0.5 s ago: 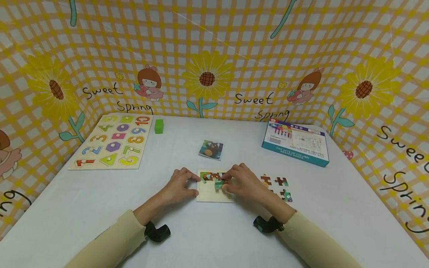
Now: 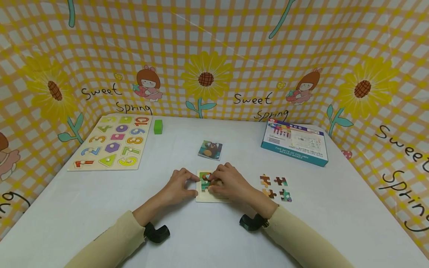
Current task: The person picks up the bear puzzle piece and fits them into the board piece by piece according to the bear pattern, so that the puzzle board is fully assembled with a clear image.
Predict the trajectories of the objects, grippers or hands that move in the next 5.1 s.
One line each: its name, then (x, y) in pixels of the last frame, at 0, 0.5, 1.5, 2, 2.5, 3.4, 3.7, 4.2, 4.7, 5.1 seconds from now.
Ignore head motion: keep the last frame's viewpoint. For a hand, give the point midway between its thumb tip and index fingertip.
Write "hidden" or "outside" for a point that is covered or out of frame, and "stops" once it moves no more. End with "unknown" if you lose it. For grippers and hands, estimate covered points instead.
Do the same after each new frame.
right hand: (221, 184) (218, 184) (219, 185) (218, 185) (219, 185) (237, 176) (257, 175) (276, 178) (279, 180) (279, 180)

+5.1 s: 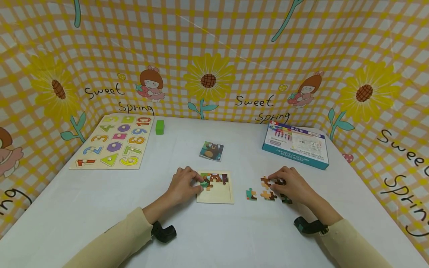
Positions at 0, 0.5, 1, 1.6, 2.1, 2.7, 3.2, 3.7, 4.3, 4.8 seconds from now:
brown bear chest puzzle piece: (266, 182) (265, 182) (249, 181) (226, 186) (216, 184) stops
right hand: (280, 182) (279, 181) (264, 180) (241, 184) (233, 184) (230, 184) (230, 185) (230, 185) (230, 185) (236, 182)

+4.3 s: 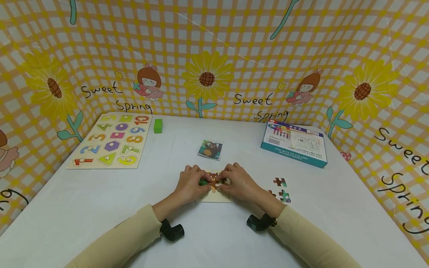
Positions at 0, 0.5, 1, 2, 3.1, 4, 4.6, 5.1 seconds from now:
dark brown and teal edge puzzle piece: (280, 182) (280, 182) (280, 182) (280, 181) (269, 179) (228, 184) (224, 184) (223, 184)
right hand: (229, 184) (235, 181) (272, 176) (294, 181) (283, 179) (244, 184) (238, 184) (237, 185)

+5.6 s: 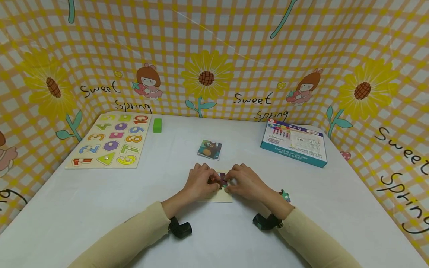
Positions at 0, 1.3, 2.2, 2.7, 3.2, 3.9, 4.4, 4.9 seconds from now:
teal and orange corner puzzle piece: hidden hidden hidden hidden (250, 193) (250, 193) (239, 190) (217, 192)
left hand: (230, 182) (225, 182) (209, 191) stops
right hand: (236, 185) (237, 185) (237, 185) (254, 186) (263, 194) (264, 194) (253, 191) (231, 193)

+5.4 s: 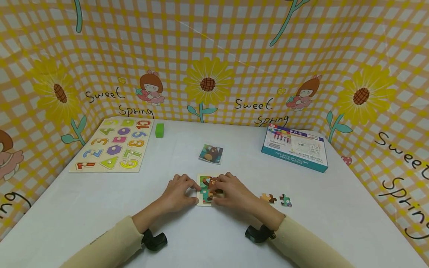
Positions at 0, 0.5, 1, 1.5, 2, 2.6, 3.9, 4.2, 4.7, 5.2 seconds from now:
right hand: (223, 196) (221, 197) (220, 197) (220, 197) (220, 197) (222, 195) (280, 198) stops

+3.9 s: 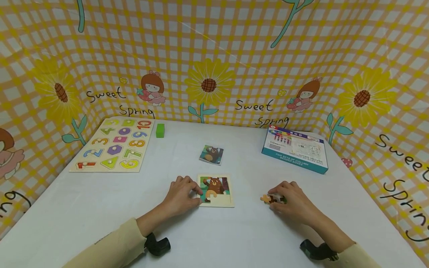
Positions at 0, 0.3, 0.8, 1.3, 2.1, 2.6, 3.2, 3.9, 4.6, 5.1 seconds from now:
orange and brown bear belly puzzle piece: (269, 199) (269, 199) (268, 200) (267, 199) (236, 195) (218, 197) stops
right hand: (280, 199) (281, 200) (281, 199) (281, 199) (251, 195) (236, 196) (231, 197) stops

